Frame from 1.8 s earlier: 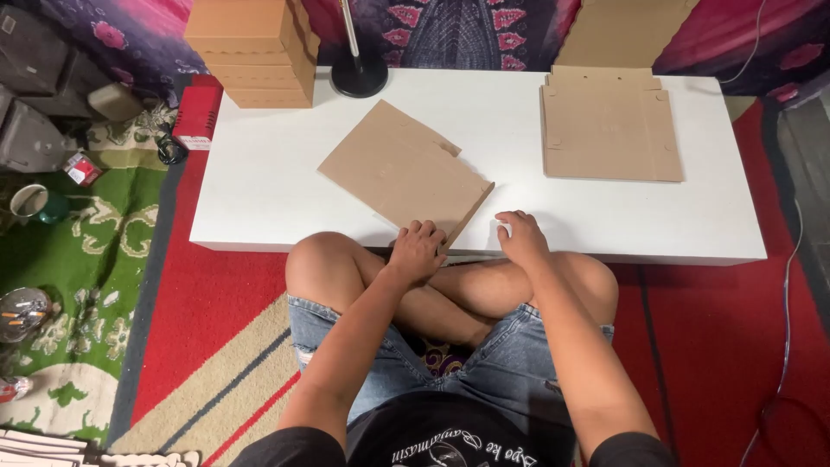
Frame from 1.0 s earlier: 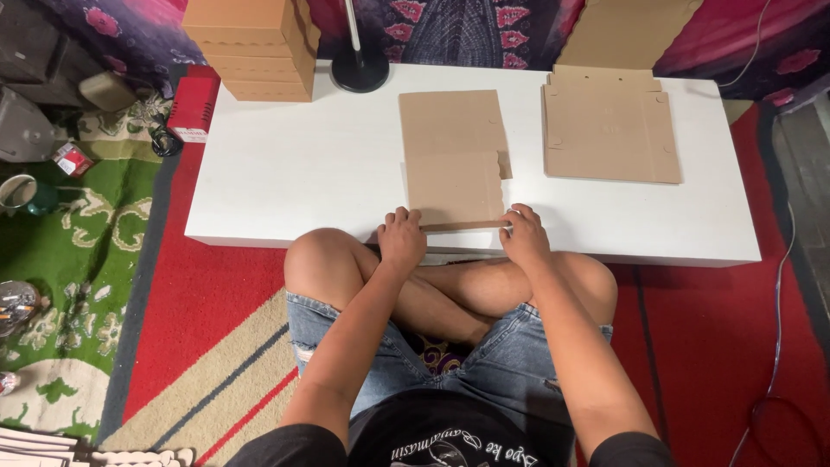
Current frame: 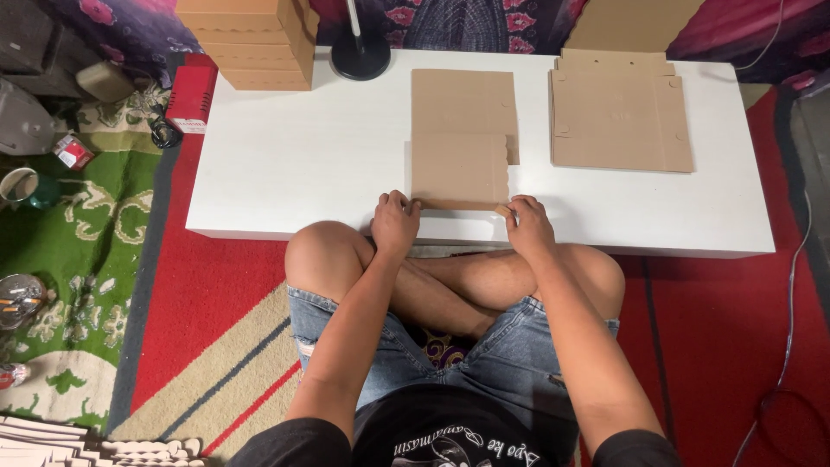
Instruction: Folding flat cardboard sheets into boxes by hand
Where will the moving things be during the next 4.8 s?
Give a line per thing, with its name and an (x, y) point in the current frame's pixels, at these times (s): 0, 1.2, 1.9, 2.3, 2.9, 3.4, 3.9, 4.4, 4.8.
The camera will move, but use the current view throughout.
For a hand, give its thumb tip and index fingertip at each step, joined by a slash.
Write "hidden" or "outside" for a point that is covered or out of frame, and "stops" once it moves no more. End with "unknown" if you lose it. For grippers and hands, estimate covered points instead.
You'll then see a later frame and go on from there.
left hand: (418, 206)/(406, 207) (416, 214)/(420, 213) (433, 226)/(431, 221) (427, 224)/(431, 220) (405, 218)/(401, 210) (411, 218)/(421, 207) (412, 223)/(424, 218) (416, 224)/(424, 218) (420, 223)/(424, 220)
right hand: (510, 218)/(509, 209) (514, 217)/(514, 210) (514, 218)/(512, 212) (509, 220)/(509, 214) (496, 230)/(497, 224) (499, 225)/(497, 217) (500, 220)/(497, 211) (498, 219)/(502, 204) (497, 226)/(499, 216)

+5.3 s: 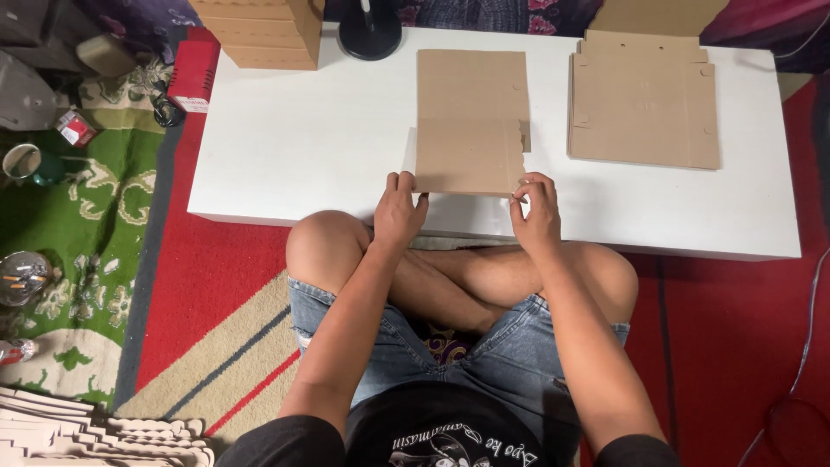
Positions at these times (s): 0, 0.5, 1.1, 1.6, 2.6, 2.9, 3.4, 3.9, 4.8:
left hand: (422, 200)/(412, 190) (420, 200)/(415, 191) (417, 202)/(424, 178) (415, 191)/(412, 189) (427, 197)/(429, 187) (428, 191)/(431, 182) (434, 188)/(418, 161) (432, 194)/(424, 175) (434, 194)/(438, 177)
right hand: (516, 201)/(521, 198) (527, 189)/(525, 189) (516, 203)/(512, 180) (511, 192)/(507, 185) (515, 192)/(513, 185) (514, 193)/(514, 186) (518, 196)/(537, 164) (511, 201)/(516, 175) (503, 197)/(507, 181)

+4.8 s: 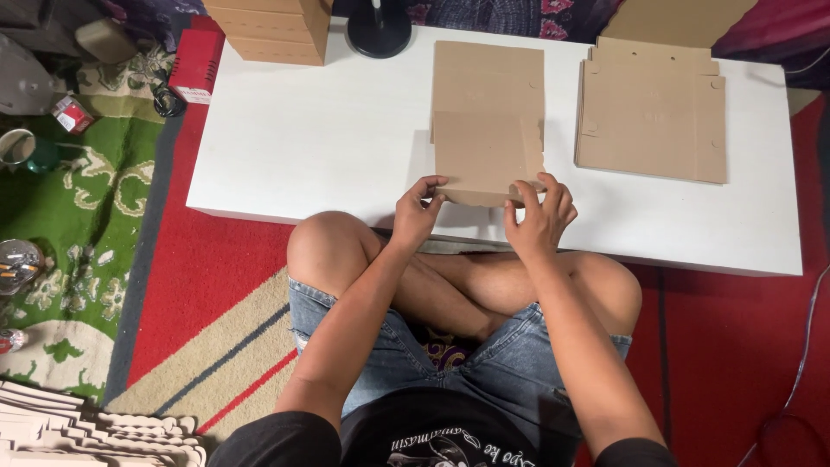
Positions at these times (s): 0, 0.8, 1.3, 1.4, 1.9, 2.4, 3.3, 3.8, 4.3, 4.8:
flat brown cardboard box blank: (488, 119) (489, 121) (487, 121) (489, 120) (491, 121) (491, 119) (486, 125) (492, 122) (487, 128) (467, 128)
left hand: (442, 197)/(446, 180) (440, 203)/(443, 179) (442, 202)/(444, 183) (443, 202)/(442, 184) (444, 196)/(441, 185) (444, 196)/(443, 184) (412, 191)/(411, 182) (438, 185)/(459, 160) (448, 194)/(455, 166) (443, 196)/(443, 169)
right hand: (511, 202)/(516, 186) (509, 198)/(515, 181) (516, 200)/(516, 183) (517, 199)/(517, 183) (521, 196)/(520, 186) (522, 197)/(519, 185) (478, 217)/(474, 205) (477, 213)/(471, 208) (482, 214)/(486, 193) (491, 206)/(516, 171)

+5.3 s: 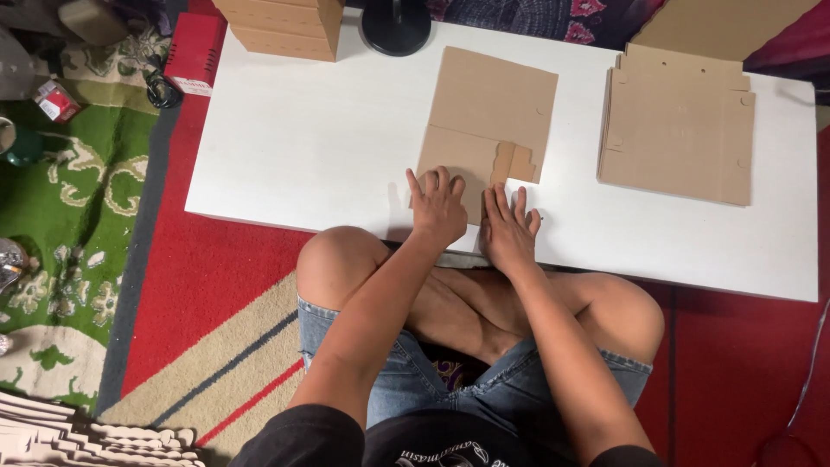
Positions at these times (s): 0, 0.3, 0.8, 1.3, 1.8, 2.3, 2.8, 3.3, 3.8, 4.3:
left hand: (459, 207)/(456, 182) (462, 178)/(462, 145) (463, 178)/(461, 145) (463, 180)/(461, 146) (461, 182)/(464, 151) (460, 194)/(449, 158) stops
right hand: (487, 220)/(487, 191) (484, 217)/(483, 187) (476, 161)/(487, 132) (470, 203)/(484, 175) (475, 205)/(491, 176) (483, 181)/(496, 154) (478, 213)/(492, 182) (485, 182)/(498, 152) (484, 199)/(494, 171) (481, 229)/(486, 197)

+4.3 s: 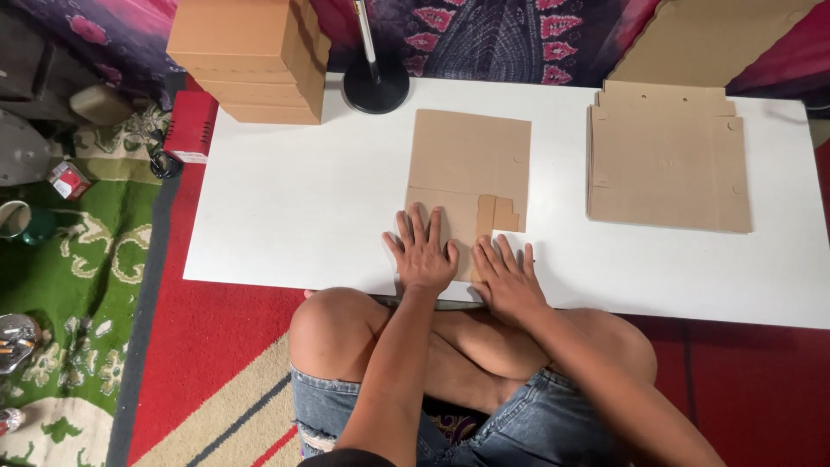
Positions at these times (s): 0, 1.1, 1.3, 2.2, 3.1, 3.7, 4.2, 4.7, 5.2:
right hand: (471, 283)/(475, 248) (482, 235)/(484, 204) (479, 277)/(480, 243) (486, 248)/(484, 218) (488, 234)/(490, 205) (487, 232)/(489, 203) (488, 253)/(486, 223) (484, 273)/(486, 241) (483, 246)/(486, 215)

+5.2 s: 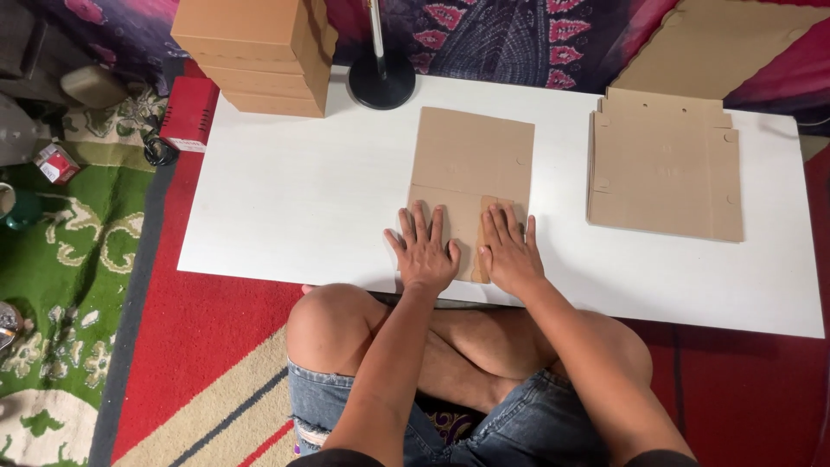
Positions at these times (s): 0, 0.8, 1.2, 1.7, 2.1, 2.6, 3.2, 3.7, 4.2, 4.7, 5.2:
flat brown cardboard box blank: (471, 192) (470, 192) (470, 191) (471, 192) (470, 192) (470, 191) (471, 191) (481, 199) (469, 217) (466, 217) (478, 231)
left hand: (452, 245)/(438, 209) (452, 244)/(438, 208) (451, 244)/(438, 208) (451, 244)/(439, 208) (451, 243)/(438, 208) (451, 244)/(437, 208) (451, 246)/(437, 209) (446, 240)/(446, 206) (443, 270)/(443, 253) (435, 261)/(438, 242) (434, 258)/(438, 244)
right hand: (481, 246)/(485, 215) (483, 245)/(485, 215) (483, 266)/(483, 234) (481, 256)/(485, 225) (482, 265)/(483, 234) (481, 265)/(484, 234) (482, 223)/(484, 196) (488, 241)/(494, 213) (468, 273)/(467, 248) (543, 253)/(559, 234) (525, 268)/(525, 265)

